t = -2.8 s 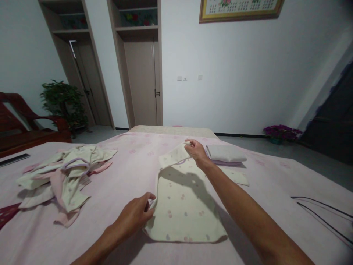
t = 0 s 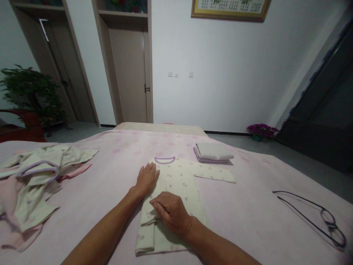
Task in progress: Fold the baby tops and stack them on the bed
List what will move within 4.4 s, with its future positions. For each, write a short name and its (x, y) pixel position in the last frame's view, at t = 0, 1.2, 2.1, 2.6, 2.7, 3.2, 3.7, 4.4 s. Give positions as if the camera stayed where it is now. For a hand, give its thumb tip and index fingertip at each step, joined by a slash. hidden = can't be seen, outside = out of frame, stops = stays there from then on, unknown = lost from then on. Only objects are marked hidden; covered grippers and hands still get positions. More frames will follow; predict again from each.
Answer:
cream patterned baby top with purple collar: (175, 185) (169, 209) (169, 207) (167, 208) (170, 184) (173, 187) (172, 188) (177, 189)
left hand: (157, 171)/(155, 166) (157, 173)/(155, 166) (160, 176)/(156, 167) (160, 176)/(158, 167) (160, 176)/(158, 167) (160, 176)/(158, 167) (158, 170)/(154, 162) (164, 181)/(162, 172)
right hand: (155, 203)/(151, 206) (163, 176)/(162, 170) (169, 178)/(168, 176) (167, 196)/(161, 196) (160, 215)/(155, 209) (154, 224)/(153, 223) (150, 237)/(146, 225) (153, 234)/(152, 230)

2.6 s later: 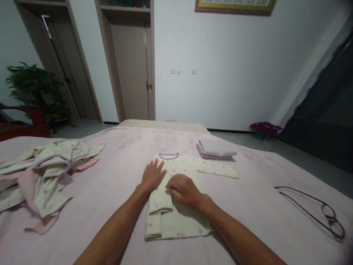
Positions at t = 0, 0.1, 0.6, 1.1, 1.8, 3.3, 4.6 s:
cream patterned baby top with purple collar: (172, 200) (175, 178) (178, 181) (177, 182) (182, 183) (181, 197) (175, 195)
left hand: (165, 171)/(163, 162) (165, 171)/(163, 162) (165, 171)/(163, 163) (163, 165)/(158, 158) (169, 176)/(167, 167) (174, 184)/(177, 177) (161, 155)/(161, 153)
right hand: (173, 189)/(167, 189) (167, 206)/(162, 200) (162, 214)/(160, 213) (159, 225)/(154, 214) (161, 222)/(160, 219) (221, 163)/(219, 155) (197, 189)/(191, 181)

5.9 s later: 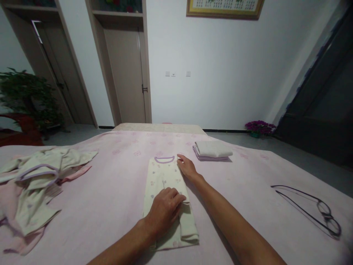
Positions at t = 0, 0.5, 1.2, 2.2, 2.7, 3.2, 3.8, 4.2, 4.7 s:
cream patterned baby top with purple collar: (167, 184) (167, 187) (169, 212) (170, 205) (175, 210) (175, 211) (172, 203) stops
left hand: (178, 203)/(184, 202) (184, 210)/(188, 213) (164, 195)/(167, 195) (164, 220)/(171, 216) (172, 227)/(178, 224) (165, 210)/(172, 191) (171, 224)/(178, 202) stops
right hand: (179, 162)/(178, 156) (177, 165)/(177, 162) (173, 189)/(171, 179) (173, 216)/(169, 199) (189, 202)/(183, 194) (183, 205)/(179, 206) (170, 169)/(173, 160) (174, 164)/(177, 158) (174, 188)/(170, 175)

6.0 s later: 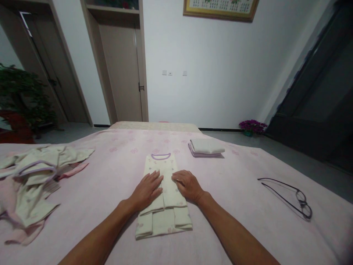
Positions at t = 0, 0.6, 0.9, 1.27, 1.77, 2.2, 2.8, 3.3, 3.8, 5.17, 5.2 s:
cream patterned baby top with purple collar: (164, 194) (161, 192) (161, 194) (161, 194) (162, 194) (163, 191) (160, 172) stops
left hand: (161, 189)/(163, 178) (140, 196)/(147, 194) (140, 198)/(145, 196) (141, 198)/(146, 199) (144, 205)/(147, 197) (143, 198)/(149, 196) (145, 174)/(142, 182) (145, 168)/(145, 169) (145, 168)/(144, 166) (138, 191)/(146, 173) (139, 191)/(146, 172)
right hand: (178, 182)/(172, 180) (183, 186)/(175, 185) (181, 189)/(174, 187) (181, 191)/(174, 189) (180, 194)/(173, 188) (181, 194)/(173, 190) (178, 172)/(176, 173) (179, 168)/(178, 169) (181, 169)/(177, 162) (181, 181)/(175, 168) (181, 181)/(175, 167)

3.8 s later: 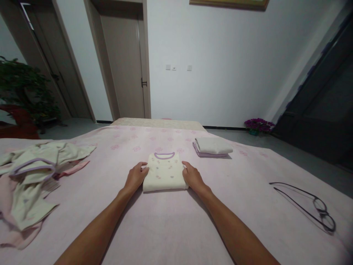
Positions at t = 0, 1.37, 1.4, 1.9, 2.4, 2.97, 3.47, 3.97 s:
left hand: (147, 168)/(147, 165) (141, 193)/(148, 173) (142, 193)/(149, 173) (144, 176)/(149, 171) (145, 188)/(148, 176) (142, 182)/(145, 181) (145, 172)/(141, 165) (152, 177)/(155, 165)
right hand: (186, 169)/(182, 162) (187, 183)/(180, 168) (187, 184)/(180, 168) (183, 178)/(178, 167) (180, 182)/(174, 170) (181, 174)/(177, 167) (183, 171)/(183, 162) (185, 169)/(182, 164)

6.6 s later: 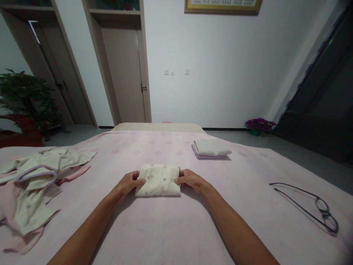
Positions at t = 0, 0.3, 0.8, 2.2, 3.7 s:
cream patterned baby top with purple collar: (159, 180) (160, 173) (162, 184) (163, 185) (215, 142)
left hand: (147, 180)/(147, 176) (144, 179)/(145, 168) (136, 185)/(143, 180) (150, 197)/(161, 185) (148, 184)/(151, 178)
right hand: (177, 184)/(176, 182) (179, 174)/(179, 170) (190, 177)/(184, 172) (174, 181)/(169, 175) (217, 137)/(215, 138)

